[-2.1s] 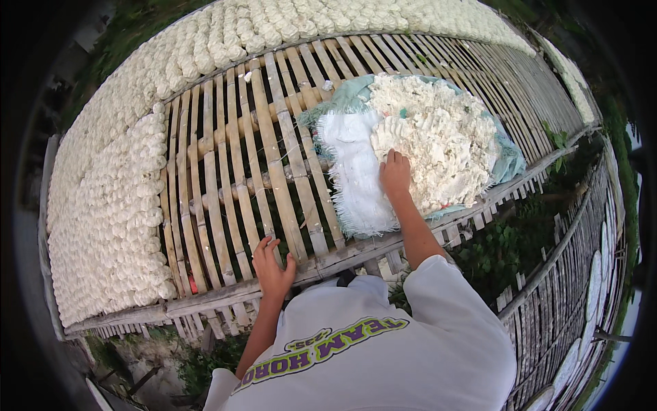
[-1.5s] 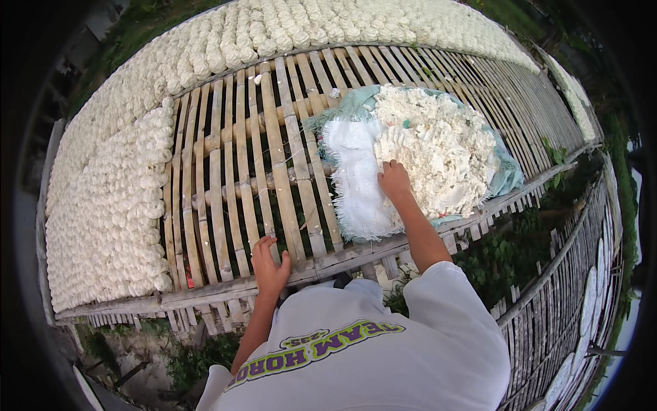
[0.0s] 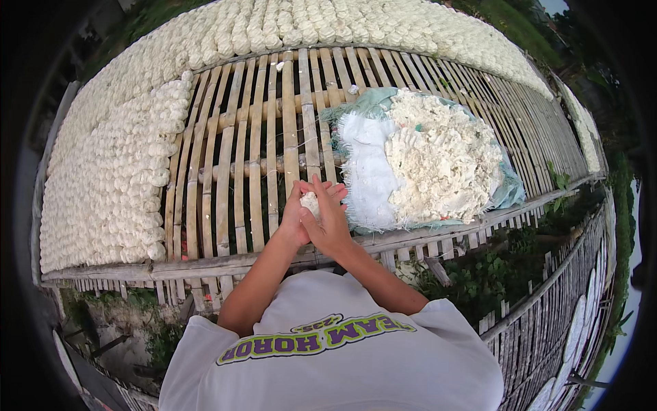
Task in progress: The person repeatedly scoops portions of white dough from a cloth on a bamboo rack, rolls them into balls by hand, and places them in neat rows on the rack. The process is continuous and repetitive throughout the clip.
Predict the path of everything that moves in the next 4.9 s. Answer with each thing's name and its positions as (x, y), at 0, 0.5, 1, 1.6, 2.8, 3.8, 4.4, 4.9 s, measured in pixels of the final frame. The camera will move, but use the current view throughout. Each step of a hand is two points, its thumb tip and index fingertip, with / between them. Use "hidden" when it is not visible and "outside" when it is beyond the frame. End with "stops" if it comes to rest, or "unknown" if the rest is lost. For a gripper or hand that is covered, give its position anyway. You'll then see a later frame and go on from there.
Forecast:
white dough ball: (310, 203) (306, 211) (300, 212) (298, 227) (306, 222) (321, 209) (303, 208) (298, 208)
left hand: (300, 179)/(331, 182) (281, 187)/(324, 179) (279, 178)/(318, 180) (286, 205)/(303, 212) (295, 197)/(315, 207) (296, 183)/(332, 193) (275, 188)/(313, 185) (267, 186)/(307, 180)
right hand: (313, 196)/(310, 187) (290, 212)/(295, 190) (287, 209)/(293, 196) (386, 193)/(393, 183) (395, 185)/(396, 177) (307, 200)/(307, 192) (289, 203)/(291, 194) (286, 197)/(286, 194)

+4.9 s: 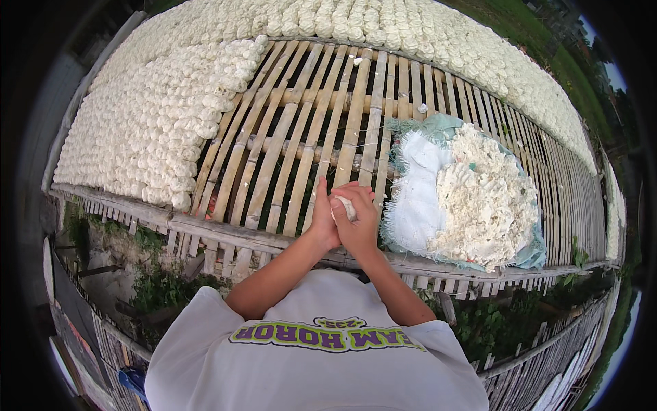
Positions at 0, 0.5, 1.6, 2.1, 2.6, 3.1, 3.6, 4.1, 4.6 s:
white dough ball: (346, 209) (327, 217) (218, 160) (204, 146) (206, 146) (206, 146) hidden hidden hidden
left hand: (321, 176)/(360, 183) (309, 177)/(351, 185) (248, 214)/(245, 214) (252, 218)/(248, 219) (251, 216)/(248, 218) (241, 211)/(240, 212) (280, 211)/(279, 210) (320, 231)/(321, 227) (322, 231)/(322, 226)
right hand: (341, 195)/(341, 192) (309, 214)/(315, 198) (213, 171)/(220, 151) (206, 155)/(206, 133) (215, 160)/(215, 139) (324, 162)/(325, 151) (469, 191)/(479, 179) (450, 210)/(454, 204) (438, 210)/(451, 202)

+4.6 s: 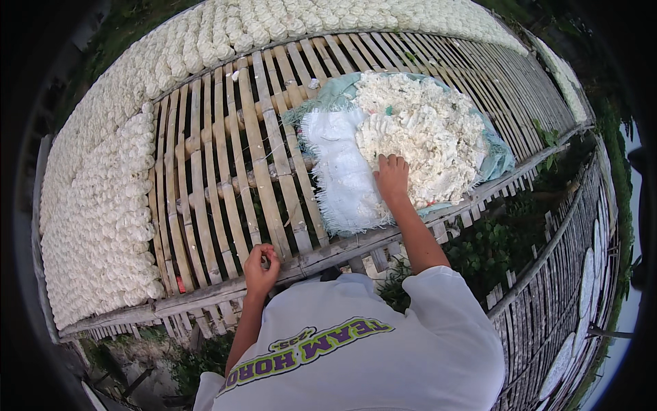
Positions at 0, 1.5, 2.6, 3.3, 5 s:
white dough ball: hidden (283, 224) (310, 233) (306, 247) (232, 270)
left hand: (273, 253)/(271, 249) (264, 196)/(296, 192) (311, 216)/(315, 206) (265, 218)/(316, 210) (206, 240)/(244, 233)
right hand: (377, 170)/(386, 155) (277, 220)/(275, 205) (316, 230)/(315, 213) (296, 247)/(289, 228) (214, 277)/(215, 263)

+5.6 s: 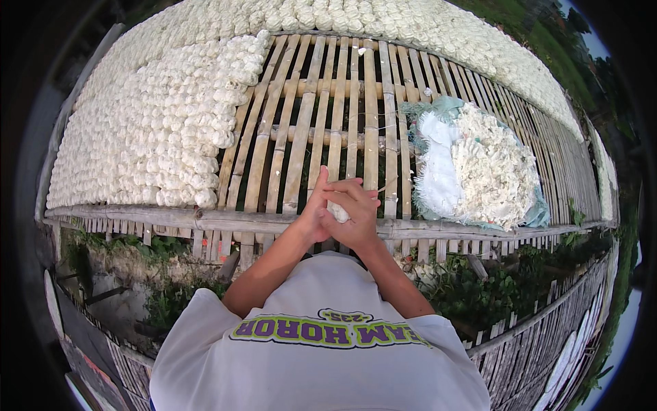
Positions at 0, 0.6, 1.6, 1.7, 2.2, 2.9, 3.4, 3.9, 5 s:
white dough ball: (338, 212) (323, 206) (337, 188) (336, 187) (305, 207) (229, 155) (224, 155) hidden hidden
left hand: (321, 167)/(363, 180) (309, 169)/(345, 174) (312, 172)/(336, 171) (316, 175)/(334, 170) (299, 181)/(317, 189) (235, 160)/(228, 150) (224, 160)/(218, 146) (256, 163)/(249, 137) (327, 219)/(328, 205)
right hand: (323, 199)/(328, 190) (303, 207)/(309, 191) (321, 182)/(328, 172) (319, 184)/(327, 172) (294, 222)/(300, 188) (358, 211)/(360, 203) (358, 210)/(362, 200) (467, 182)/(476, 175) (448, 167)/(456, 162)

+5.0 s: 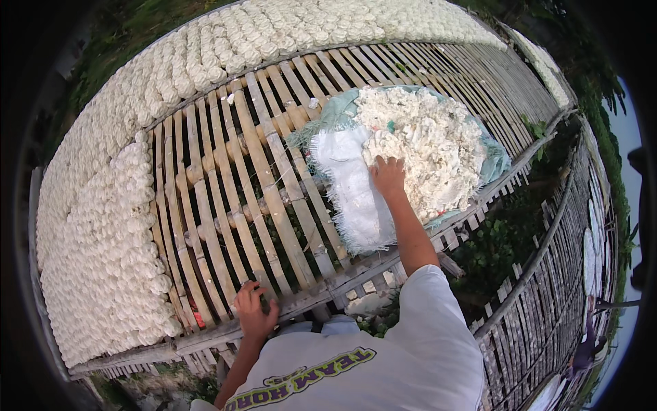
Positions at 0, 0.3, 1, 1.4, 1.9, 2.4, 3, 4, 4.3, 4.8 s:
white dough ball: hidden (384, 168) (371, 195) (352, 217) (260, 313) (251, 307) (252, 298) (242, 311) (248, 320) (252, 311)
left hand: (271, 302)/(264, 291) (270, 300)/(264, 290) (272, 297)/(265, 287) (277, 282)/(277, 265) (227, 277)/(265, 261) (219, 275)/(259, 263) (217, 285)/(254, 270) (209, 292)/(239, 273) stops
right hand: (373, 171)/(379, 161) (380, 166)/(384, 158) (360, 205)/(364, 200) (373, 199)/(352, 190) (245, 324)/(232, 305) (234, 322)/(224, 299) (231, 312)/(227, 298) (228, 316)/(224, 304) (229, 332)/(224, 321) (236, 334)/(223, 319)

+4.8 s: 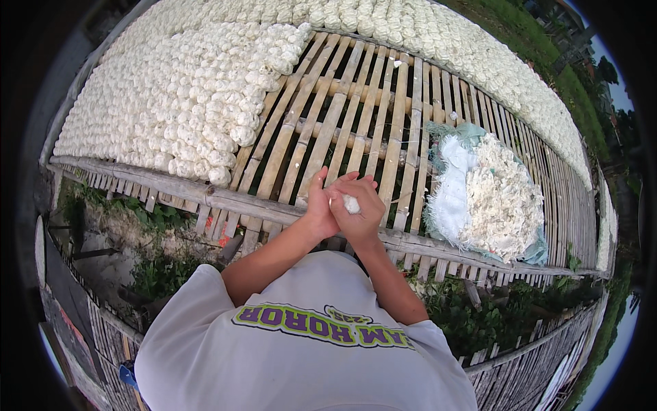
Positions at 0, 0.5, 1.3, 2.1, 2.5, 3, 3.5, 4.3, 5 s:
white dough ball: (349, 203) (342, 205) (344, 206) (335, 207) (337, 208) (332, 208) (330, 213) (239, 153) (242, 153)
left hand: (323, 163)/(361, 172) (325, 159)/(359, 166) (329, 156)/(364, 173) (325, 157)/(360, 173) (325, 157)/(359, 172) (329, 157)/(363, 176) (327, 157)/(368, 179) (245, 158)/(240, 148) (244, 159)/(236, 145)
right hand: (318, 211)/(326, 189) (323, 208)/(334, 189) (322, 203)/(333, 186) (316, 207)/(330, 190) (318, 205)/(330, 188) (311, 215)/(327, 191) (309, 216)/(323, 193) (343, 225)/(348, 211) (344, 226)/(350, 212)

